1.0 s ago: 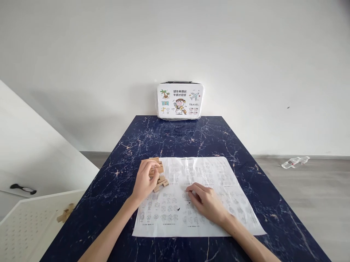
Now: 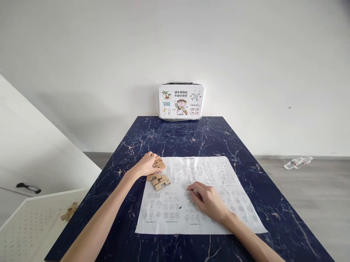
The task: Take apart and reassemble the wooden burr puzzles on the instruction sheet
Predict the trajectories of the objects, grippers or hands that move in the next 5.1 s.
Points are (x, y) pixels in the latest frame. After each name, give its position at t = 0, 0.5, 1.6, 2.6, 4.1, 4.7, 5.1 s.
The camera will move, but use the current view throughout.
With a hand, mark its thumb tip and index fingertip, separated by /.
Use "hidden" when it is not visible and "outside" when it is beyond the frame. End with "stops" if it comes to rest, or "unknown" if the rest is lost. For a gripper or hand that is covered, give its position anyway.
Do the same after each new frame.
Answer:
flat brown slotted wooden puzzle piece: (157, 159) (158, 161) (156, 158) (163, 161) (188, 198) (190, 198) (191, 197)
flat brown notched wooden puzzle piece: (160, 166) (160, 165) (157, 163) (161, 173) (170, 225) (170, 220) (169, 202)
flat brown wooden puzzle piece marked 1: (159, 163) (158, 164) (157, 161) (162, 166) (183, 202) stops
left hand: (163, 170)/(158, 162) (162, 169)/(158, 162) (162, 163)/(156, 164) (168, 166)/(168, 168) (167, 193)/(171, 182) (171, 227)/(166, 226) (165, 211)/(166, 220)
right hand: (192, 191)/(188, 192) (192, 191)/(188, 192) (191, 189)/(187, 191) (191, 190)/(188, 193) (188, 209)/(184, 204) (190, 210)/(187, 200) (196, 207)/(191, 201)

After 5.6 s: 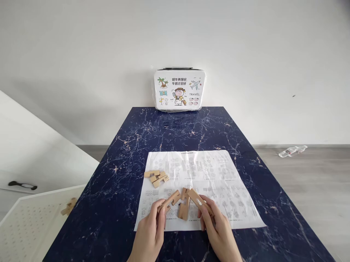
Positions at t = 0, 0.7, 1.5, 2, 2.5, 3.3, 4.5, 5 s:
flat brown slotted wooden puzzle piece: (197, 199) (198, 201) (195, 200) (190, 204) (186, 205) (177, 209) (173, 208) (166, 210)
flat brown notched wooden puzzle piece: (170, 201) (167, 194) stops
flat brown wooden puzzle piece marked 1: (184, 205) (184, 201) (183, 210) (178, 212) (174, 211) (177, 211) (175, 210) (168, 207)
left hand: (166, 210)/(168, 204) (188, 208)/(183, 206) (181, 215)/(182, 213) (175, 215)/(176, 210) (171, 213)/(172, 205) (169, 212)/(171, 203) (170, 208)/(171, 210) (160, 209)/(162, 208)
right hand: (202, 207)/(196, 199) (204, 210)/(198, 200) (199, 212)/(194, 202) (193, 214)/(188, 201) (188, 218)/(185, 198) (180, 229)/(176, 203) (180, 231)/(173, 209) (189, 225)/(178, 207)

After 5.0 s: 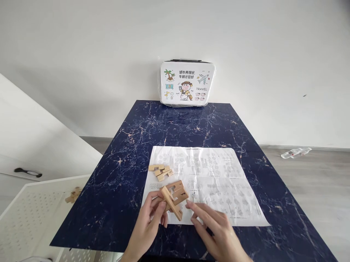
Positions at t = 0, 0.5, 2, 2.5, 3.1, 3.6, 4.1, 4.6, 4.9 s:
flat brown slotted wooden puzzle piece: (171, 203) (162, 208) (165, 227) (165, 230) (164, 232) (167, 222) (167, 215) (168, 205) (167, 204)
flat brown notched wooden puzzle piece: (173, 187) (171, 189) (170, 203) (171, 207) (171, 213) (166, 223) (161, 225) (162, 206) (163, 205)
flat brown wooden puzzle piece marked 1: (176, 199) (168, 205) (175, 224) (176, 228) (176, 232) (175, 235) (175, 229) (174, 208) (172, 207)
left hand: (165, 201)/(167, 200) (156, 201)/(160, 203) (158, 209)/(160, 214) (159, 210)/(163, 214) (159, 211)/(163, 216) (159, 211)/(160, 215) (157, 206)/(160, 209) (159, 192)/(162, 196) (158, 190)/(162, 192)
right hand: (194, 219)/(184, 201) (178, 194)/(172, 187) (179, 198)/(171, 196) (180, 201)/(169, 197) (179, 204)/(167, 199) (177, 214)/(169, 209) (175, 215)/(168, 213) (180, 201)/(170, 200) (181, 198)/(173, 196)

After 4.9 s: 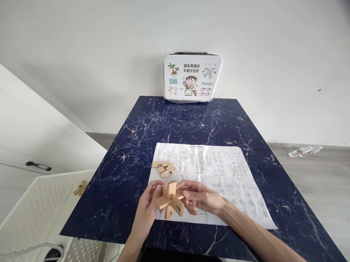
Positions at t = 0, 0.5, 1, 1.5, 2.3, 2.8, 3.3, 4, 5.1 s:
flat brown slotted wooden puzzle piece: (171, 199) (202, 156) (217, 147) (224, 147) stops
flat brown notched wooden puzzle piece: (166, 200) (199, 156) (215, 147) (225, 146) stops
flat brown wooden puzzle piece marked 1: (176, 203) (202, 157) (217, 149) (221, 147) stops
pale notched wooden puzzle block: (168, 172) (168, 172) (169, 163) (164, 162) (165, 162) (169, 175) (170, 176) (171, 180) (190, 158)
pale notched wooden puzzle block: (166, 167) (166, 167) (169, 159) (163, 159) (165, 158) (172, 170) (172, 170) (172, 170) (173, 166)
pale wooden puzzle key block: (160, 164) (160, 161) (160, 158) (161, 155) (158, 156) (165, 158) (164, 151) (168, 152) (165, 153)
left hand: (161, 185)/(165, 188) (170, 177)/(168, 168) (176, 166)/(174, 149) (170, 166)/(168, 149) (160, 155)/(158, 158) (167, 158)/(161, 163) (165, 150)/(164, 162) (171, 158)/(174, 156) (175, 171)/(171, 166)
right hand: (184, 194)/(176, 192) (213, 155)/(212, 155) (226, 147)/(228, 150) (227, 145)/(233, 148) (216, 152)/(219, 152) (190, 175)/(186, 173) (182, 182)/(175, 173) (180, 185)/(176, 179) (196, 160)/(194, 163)

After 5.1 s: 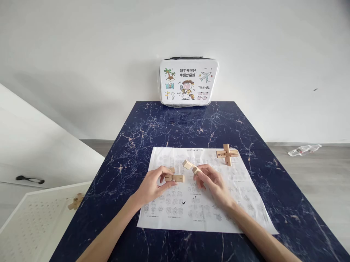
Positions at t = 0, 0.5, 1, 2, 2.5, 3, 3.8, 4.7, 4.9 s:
pale notched wooden puzzle block: (192, 168) (189, 174) (189, 180) (183, 182) (184, 180) (185, 181) (180, 178) (175, 172) (174, 169)
pale notched wooden puzzle block: (174, 178) (182, 170) (183, 175) (182, 177) (183, 183) (183, 187) (180, 183) (175, 176) (175, 173)
pale wooden puzzle key block: (170, 171) (170, 171) (170, 171) (170, 171) (170, 171) (170, 171) (170, 171) (180, 183) (179, 184)
left hand: (177, 184)/(172, 178) (180, 177)/(188, 169) (184, 187)/(186, 167) (187, 191)/(186, 168) (189, 196)/(188, 172) (183, 182)/(188, 176) (185, 195)/(183, 174) (177, 180)/(181, 167) (179, 181)/(179, 163)
right hand: (199, 171)/(196, 174) (197, 174)/(191, 171) (195, 178)/(190, 178) (190, 187)/(189, 180) (190, 185)/(190, 179) (189, 186)/(189, 180) (192, 182)/(191, 176) (184, 191)/(183, 174) (185, 188)/(180, 178)

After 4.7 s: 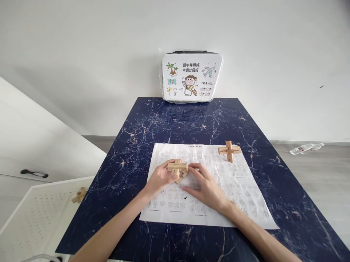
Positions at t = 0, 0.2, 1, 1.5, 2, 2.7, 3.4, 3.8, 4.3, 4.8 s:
pale notched wooden puzzle block: (177, 167) (176, 165) (181, 168) (182, 172) (184, 174) (183, 175) (184, 182) (184, 182) (213, 154) (209, 152)
pale notched wooden puzzle block: (177, 171) (177, 168) (183, 174) (184, 177) (185, 179) (185, 180) (186, 184) (187, 183) (212, 155) (208, 153)
pale wooden puzzle key block: (183, 176) (182, 178) (191, 174) (190, 176) (190, 177) (188, 179) (188, 182) (189, 184) (214, 155) (209, 153)
left hand: (179, 175)/(182, 162) (181, 176)/(180, 158) (189, 184)/(186, 162) (189, 189)/(189, 166) (190, 191)/(190, 167) (189, 192)/(189, 168) (190, 199)/(192, 172) (190, 197)/(192, 170) (185, 178)/(184, 162) (184, 182)/(186, 184)
right hand: (185, 186)/(184, 169) (186, 183)/(182, 173) (194, 177)/(190, 169) (193, 180)/(187, 173) (192, 182)/(187, 175) (192, 183)/(188, 175) (195, 177)/(192, 183) (193, 175)/(194, 185) (219, 156)/(220, 162) (189, 183)/(194, 188)

